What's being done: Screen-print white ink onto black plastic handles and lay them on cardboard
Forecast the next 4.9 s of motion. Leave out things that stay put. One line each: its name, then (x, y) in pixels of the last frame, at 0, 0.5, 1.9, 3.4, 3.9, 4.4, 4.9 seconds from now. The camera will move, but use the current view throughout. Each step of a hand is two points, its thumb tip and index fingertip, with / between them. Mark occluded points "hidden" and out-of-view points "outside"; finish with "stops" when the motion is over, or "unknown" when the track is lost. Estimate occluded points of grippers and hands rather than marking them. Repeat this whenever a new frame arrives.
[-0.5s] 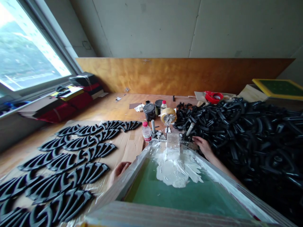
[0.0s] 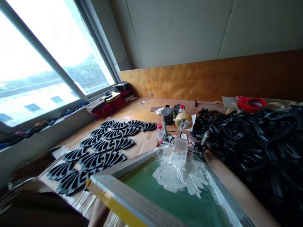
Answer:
white wiping tissue: hidden (209, 144) (150, 214) (147, 215) (157, 214) (162, 212) (151, 204)
black plastic handle: hidden hidden (116, 188) (116, 188) (115, 183) (123, 180) (128, 220)

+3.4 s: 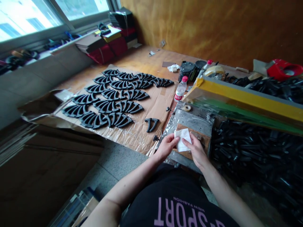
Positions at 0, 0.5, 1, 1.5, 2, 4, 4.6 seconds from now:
white wiping tissue: (183, 139) (187, 141) (188, 141) (181, 135) (173, 146) hidden hidden
black plastic handle: (149, 124) (148, 120) (148, 121) (169, 140) hidden hidden (247, 149)
left hand: (181, 138)/(182, 139) (154, 126)/(155, 127) (151, 125)/(148, 126) (166, 146)/(166, 143) (167, 150)/(167, 151) unknown
right hand: (182, 138)/(183, 133) (186, 140)/(187, 137) (188, 139)/(189, 136) (185, 140)/(182, 134) (178, 152)/(169, 144) (251, 121)/(246, 119) (277, 151)/(267, 147)

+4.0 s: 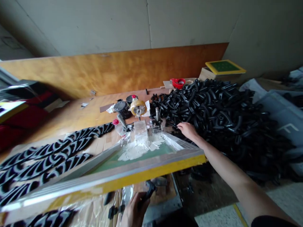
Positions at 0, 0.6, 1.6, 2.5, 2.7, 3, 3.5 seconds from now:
yellow-edged screen printing frame: (133, 159) (133, 159) (142, 150) (151, 176) (152, 177) (152, 177) (150, 151)
clear squeegee block: (141, 132) (141, 132) (141, 132) (144, 193) (146, 189) (144, 194) (127, 146)
right hand: (179, 127)/(176, 127) (201, 141)/(196, 140) (185, 139)/(183, 132) (158, 184)/(156, 189) (155, 179)/(153, 183) (151, 186)/(149, 187) (167, 143)/(167, 143)

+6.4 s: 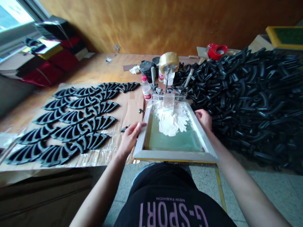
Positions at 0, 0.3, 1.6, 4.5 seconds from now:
yellow-edged screen printing frame: (172, 129) (168, 130) (184, 97) (173, 130)
clear squeegee block: (169, 102) (166, 114) (168, 84) (168, 84)
left hand: (142, 123)/(146, 123) (150, 135)/(146, 127) (130, 95)/(143, 98) (141, 125)/(146, 124)

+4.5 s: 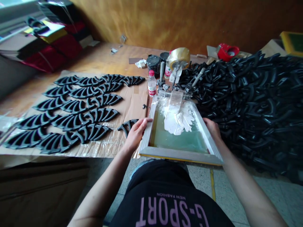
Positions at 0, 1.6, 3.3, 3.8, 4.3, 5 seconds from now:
yellow-edged screen printing frame: (178, 129) (191, 108) (200, 90) (200, 90) (176, 129) (171, 128)
clear squeegee block: (176, 102) (176, 102) (176, 102) (176, 102) (176, 102) (177, 133)
black plastic handle: hidden (177, 129) (117, 133) stops
black plastic handle: hidden hidden (205, 138) (172, 129) hidden hidden
left hand: (148, 120)/(152, 120) (143, 94)/(151, 93) (123, 132)/(124, 139) (136, 91)/(144, 90) (149, 128)/(151, 123) (152, 134)/(150, 128)

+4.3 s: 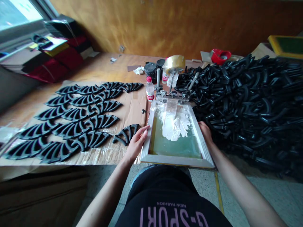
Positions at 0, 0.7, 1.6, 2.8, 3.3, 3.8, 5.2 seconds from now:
yellow-edged screen printing frame: (175, 132) (171, 132) (190, 108) (193, 93) (193, 93) (177, 129) (176, 131)
clear squeegee block: (171, 107) (175, 135) (174, 105) stops
black plastic handle: hidden hidden (173, 132) (114, 145) stops
black plastic handle: hidden hidden hidden (195, 136) (171, 130) hidden hidden
left hand: (148, 132)/(150, 128) (151, 139)/(149, 132) (136, 98)/(148, 100) (123, 141)/(122, 151) (144, 109)/(145, 111) (143, 124)/(149, 123) (142, 128)/(148, 126)
right hand: (189, 127)/(188, 123) (178, 136)/(175, 139) (190, 113)/(191, 114) (197, 135)/(195, 134) (173, 134)/(167, 133) (193, 122)/(189, 121) (185, 103)/(187, 93)

